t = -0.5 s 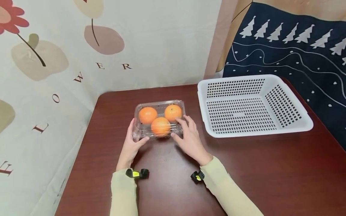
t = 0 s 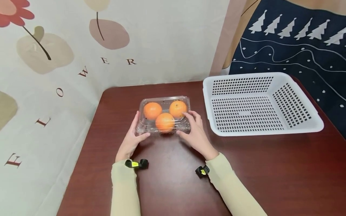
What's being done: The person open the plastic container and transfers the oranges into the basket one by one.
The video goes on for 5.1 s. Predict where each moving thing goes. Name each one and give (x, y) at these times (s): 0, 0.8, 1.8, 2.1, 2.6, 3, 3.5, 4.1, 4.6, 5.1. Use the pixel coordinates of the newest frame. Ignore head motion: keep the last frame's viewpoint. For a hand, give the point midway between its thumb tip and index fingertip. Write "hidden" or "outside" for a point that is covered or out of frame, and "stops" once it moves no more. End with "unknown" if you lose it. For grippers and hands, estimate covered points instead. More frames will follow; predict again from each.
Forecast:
right hand: (175, 123) (177, 117) stops

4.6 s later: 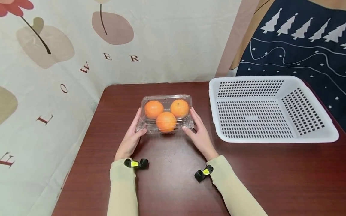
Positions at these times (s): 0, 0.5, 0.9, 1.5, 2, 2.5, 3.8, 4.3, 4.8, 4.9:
left hand: (138, 120) (138, 120) (138, 120) (138, 120) (138, 120) (139, 120) (136, 114) (135, 112) stops

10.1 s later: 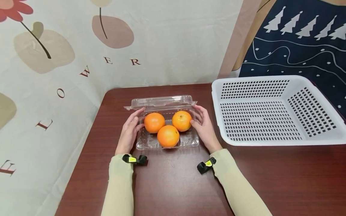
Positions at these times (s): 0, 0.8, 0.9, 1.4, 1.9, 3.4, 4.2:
clear plastic clamshell container: (166, 122) (166, 117) (165, 117) (165, 115) (166, 112) stops

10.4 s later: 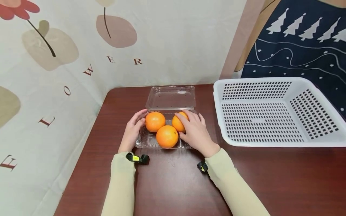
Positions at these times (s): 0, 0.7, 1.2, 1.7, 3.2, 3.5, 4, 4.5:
yellowish orange: (182, 122) (180, 122) (180, 123) (182, 122) (181, 115) (184, 112) (188, 109) (193, 107)
right hand: (173, 123) (170, 123) (172, 124) (173, 123) (173, 115) (176, 111) (179, 109) (185, 108)

